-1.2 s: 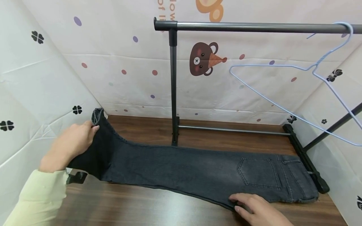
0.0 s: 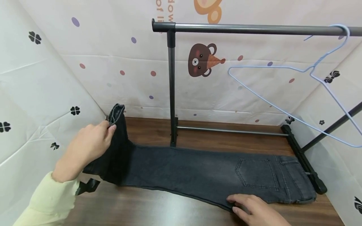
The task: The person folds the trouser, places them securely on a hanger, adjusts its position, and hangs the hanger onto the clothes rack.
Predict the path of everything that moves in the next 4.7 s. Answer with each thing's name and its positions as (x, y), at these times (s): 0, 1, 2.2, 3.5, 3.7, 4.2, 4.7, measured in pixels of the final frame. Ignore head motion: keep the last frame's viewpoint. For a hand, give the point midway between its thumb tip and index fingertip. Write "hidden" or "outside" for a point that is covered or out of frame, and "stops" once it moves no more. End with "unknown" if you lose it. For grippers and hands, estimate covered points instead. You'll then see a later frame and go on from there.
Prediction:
dark grey jeans: (195, 172) (197, 173) (211, 175) (213, 176) (214, 176) (215, 176) (216, 174)
left hand: (110, 130) (123, 134) (151, 148) (175, 158) (180, 158) (191, 159) (196, 162)
right hand: (231, 210) (231, 210) (231, 212) (230, 212) (230, 211) (229, 210) (223, 182)

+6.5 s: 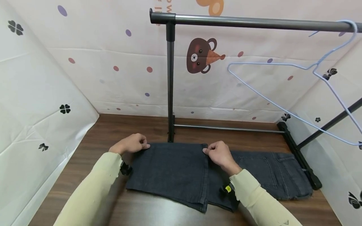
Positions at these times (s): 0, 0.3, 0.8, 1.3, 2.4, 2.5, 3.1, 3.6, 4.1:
left hand: (145, 148) (145, 148) (148, 152) (144, 149) (137, 159) (136, 163) (134, 169) (133, 171) (130, 175)
right hand: (207, 154) (211, 154) (208, 152) (208, 151) (211, 202) (211, 204) (232, 205) unknown

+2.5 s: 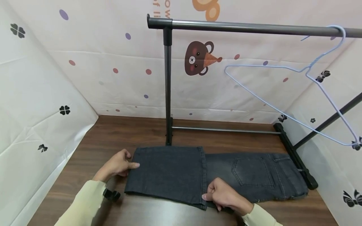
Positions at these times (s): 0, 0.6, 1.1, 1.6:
left hand: (135, 164) (133, 169) (132, 172) (129, 175)
right hand: (209, 203) (229, 204) unknown

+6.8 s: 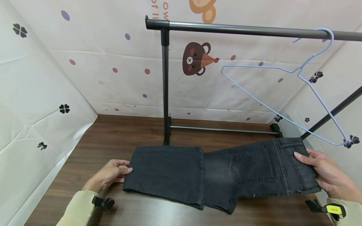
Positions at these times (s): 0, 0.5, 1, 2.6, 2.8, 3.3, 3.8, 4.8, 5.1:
dark grey jeans: (221, 174) (224, 173) (230, 172) (238, 167) (237, 165) (232, 165) (226, 165) (216, 166) (214, 167)
left hand: (131, 169) (132, 167) (137, 167) (158, 167) (159, 168) (161, 170) stops

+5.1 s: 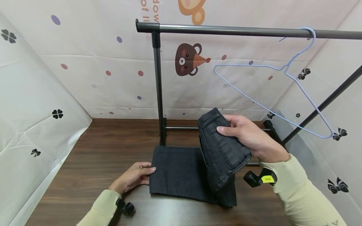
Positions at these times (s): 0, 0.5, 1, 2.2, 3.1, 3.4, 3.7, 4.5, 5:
dark grey jeans: (209, 164) (206, 165) (204, 167) (197, 167) (194, 169) (192, 170) (191, 170) (189, 172) (188, 172)
right hand: (214, 127) (210, 129) (207, 130) (200, 131) (194, 137) (191, 139) (190, 140) (185, 145) (183, 145)

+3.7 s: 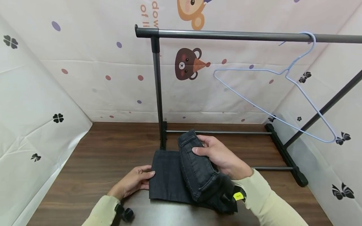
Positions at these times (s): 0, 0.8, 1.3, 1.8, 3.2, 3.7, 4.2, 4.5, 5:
dark grey jeans: (192, 176) (190, 177) (189, 177) (189, 177) (187, 178) (186, 178) (184, 179) stops
right hand: (191, 145) (186, 149) (184, 150) (181, 152) (175, 155) (173, 155) (170, 157) (168, 159) (168, 159)

